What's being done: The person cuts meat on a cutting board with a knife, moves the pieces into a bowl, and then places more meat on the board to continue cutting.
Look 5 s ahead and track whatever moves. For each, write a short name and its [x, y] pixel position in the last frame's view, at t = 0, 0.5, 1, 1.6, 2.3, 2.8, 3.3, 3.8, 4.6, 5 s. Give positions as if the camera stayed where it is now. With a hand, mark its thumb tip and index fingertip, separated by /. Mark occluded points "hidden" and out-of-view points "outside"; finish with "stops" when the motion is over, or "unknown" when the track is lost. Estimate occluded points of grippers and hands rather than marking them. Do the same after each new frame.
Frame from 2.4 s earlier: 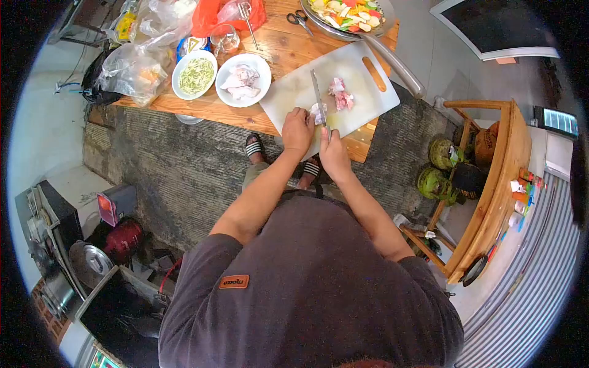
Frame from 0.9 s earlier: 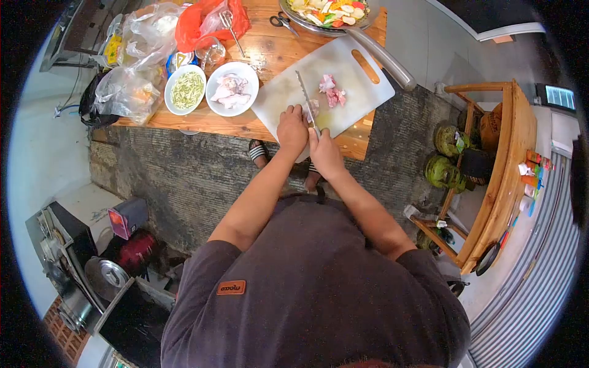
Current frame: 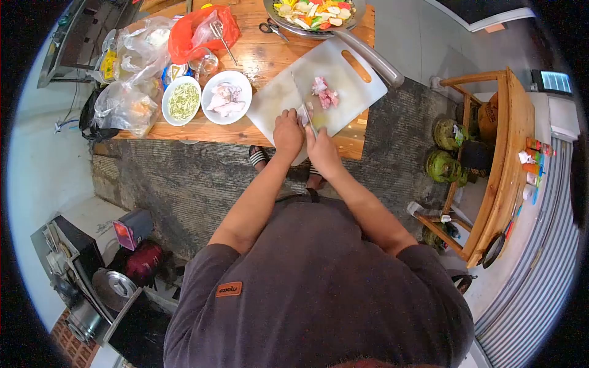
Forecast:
large kitchen knife: [304, 105] [310, 103] [307, 96] [295, 94] [303, 94] [319, 105] [303, 111] [302, 112] stops
left hand: [299, 122]/[295, 118] [299, 120]/[295, 117] [300, 120]/[294, 118] [299, 121]/[295, 118] [299, 120]/[294, 118] [302, 119]/[296, 117] [298, 124]/[293, 123] [299, 122]/[294, 122] [287, 121]/[285, 122] [299, 121]/[292, 122]
right hand: [309, 132]/[319, 139] [318, 125]/[331, 129] [318, 120]/[323, 128] [300, 118]/[312, 124] [311, 112]/[325, 112] [331, 132]/[332, 134] [315, 140]/[319, 143] [312, 140]/[317, 144] [305, 132]/[314, 137] [305, 134]/[314, 141]

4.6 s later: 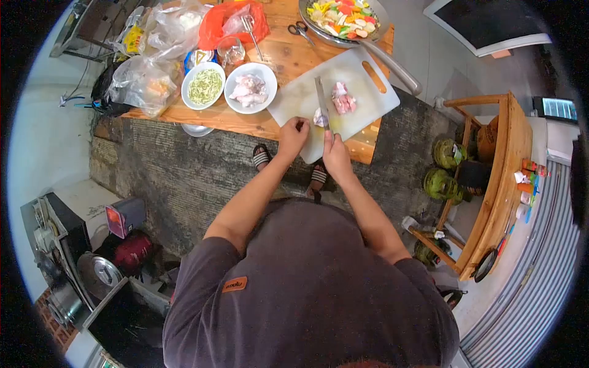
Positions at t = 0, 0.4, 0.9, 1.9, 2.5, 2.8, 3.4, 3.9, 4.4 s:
large kitchen knife: [323, 106] [321, 108] [323, 102] [325, 98] [323, 105] [321, 100] [322, 108] [325, 121] [322, 105]
left hand: [308, 119]/[305, 120] [319, 119]/[312, 121] stops

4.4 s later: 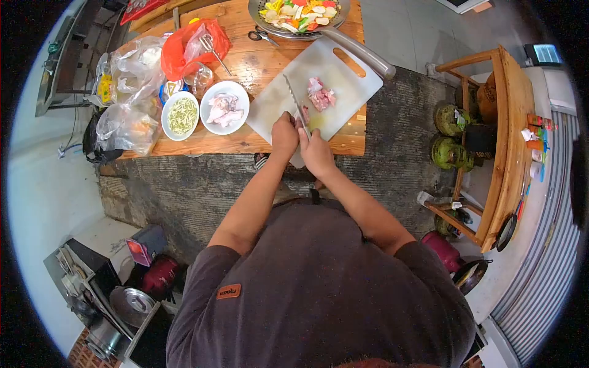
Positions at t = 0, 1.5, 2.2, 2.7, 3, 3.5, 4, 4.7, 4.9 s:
large kitchen knife: [297, 109] [306, 108] [301, 106] [299, 109] [296, 106] [293, 103] [297, 81] [344, 124] [330, 134]
piece of raw chicken: [302, 116] [306, 116] [301, 117] [299, 118] [301, 116] [299, 115] [297, 117] [309, 104] [311, 105]
left hand: [300, 120]/[292, 125] [300, 122]/[292, 124] [300, 120]/[291, 123] [299, 121]/[290, 122] [298, 121]/[290, 120] [297, 122]/[290, 124] [299, 123]/[291, 123] [309, 106]/[305, 104] [292, 115]/[287, 111]
right hand: [302, 134]/[313, 141] [317, 133]/[329, 138] [313, 129]/[320, 137] [307, 132]/[316, 139] [303, 129]/[314, 135] [297, 124]/[309, 130] [308, 97]/[320, 92] [359, 149]/[358, 160] [348, 156]/[349, 163]

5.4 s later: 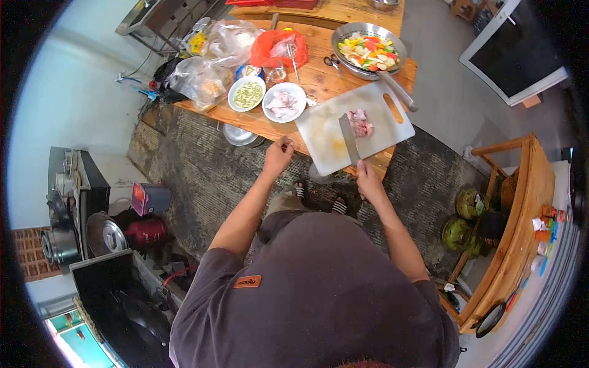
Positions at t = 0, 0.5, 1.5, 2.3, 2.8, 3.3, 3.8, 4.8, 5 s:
large kitchen knife: [351, 144] [357, 157] [336, 159] [345, 160] [352, 166] [348, 166] [347, 150] [336, 127] [336, 126]
piece of raw chicken: hidden hidden [284, 99] [313, 115] [335, 131] stops
left hand: [292, 143]/[289, 143] [274, 107]/[271, 99] [280, 102]/[277, 96] [308, 111]/[308, 117] [330, 134]/[322, 131] [330, 129]/[328, 127] [328, 136]/[329, 128] stops
right hand: [361, 162]/[359, 171] [361, 179]/[363, 189] [333, 183]/[329, 197] [342, 183]/[340, 196] [348, 189]/[345, 202] [347, 189]/[344, 200] [344, 176]/[349, 186] [336, 151]/[344, 154] [335, 150]/[342, 154]

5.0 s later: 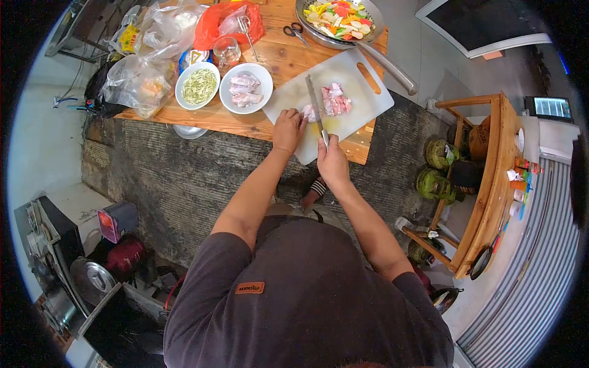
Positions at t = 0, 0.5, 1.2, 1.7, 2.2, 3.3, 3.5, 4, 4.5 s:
right hand: [321, 140]/[328, 141] [317, 142]/[325, 142] [315, 140]/[323, 141] [314, 135]/[323, 136] [320, 132]/[327, 140] [317, 131]/[322, 144] [317, 126]/[323, 138] [319, 138]/[325, 149] [318, 126]/[324, 137]

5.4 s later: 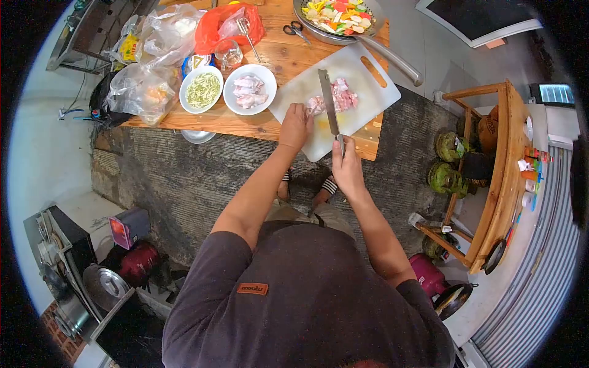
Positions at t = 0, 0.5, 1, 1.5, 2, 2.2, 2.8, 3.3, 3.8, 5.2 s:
large kitchen knife: [329, 107] [323, 100] [322, 85] [322, 95] [320, 97] [320, 104] [321, 101] [323, 104] [321, 93] [318, 101]
right hand: [336, 142]/[341, 136] [330, 131]/[336, 129] [328, 119]/[334, 119] [328, 120]/[332, 128] [326, 120]/[330, 129] [323, 126]/[329, 135] [322, 124]/[328, 134] [328, 133]/[331, 140] [325, 121]/[328, 130] [318, 123]/[325, 135]

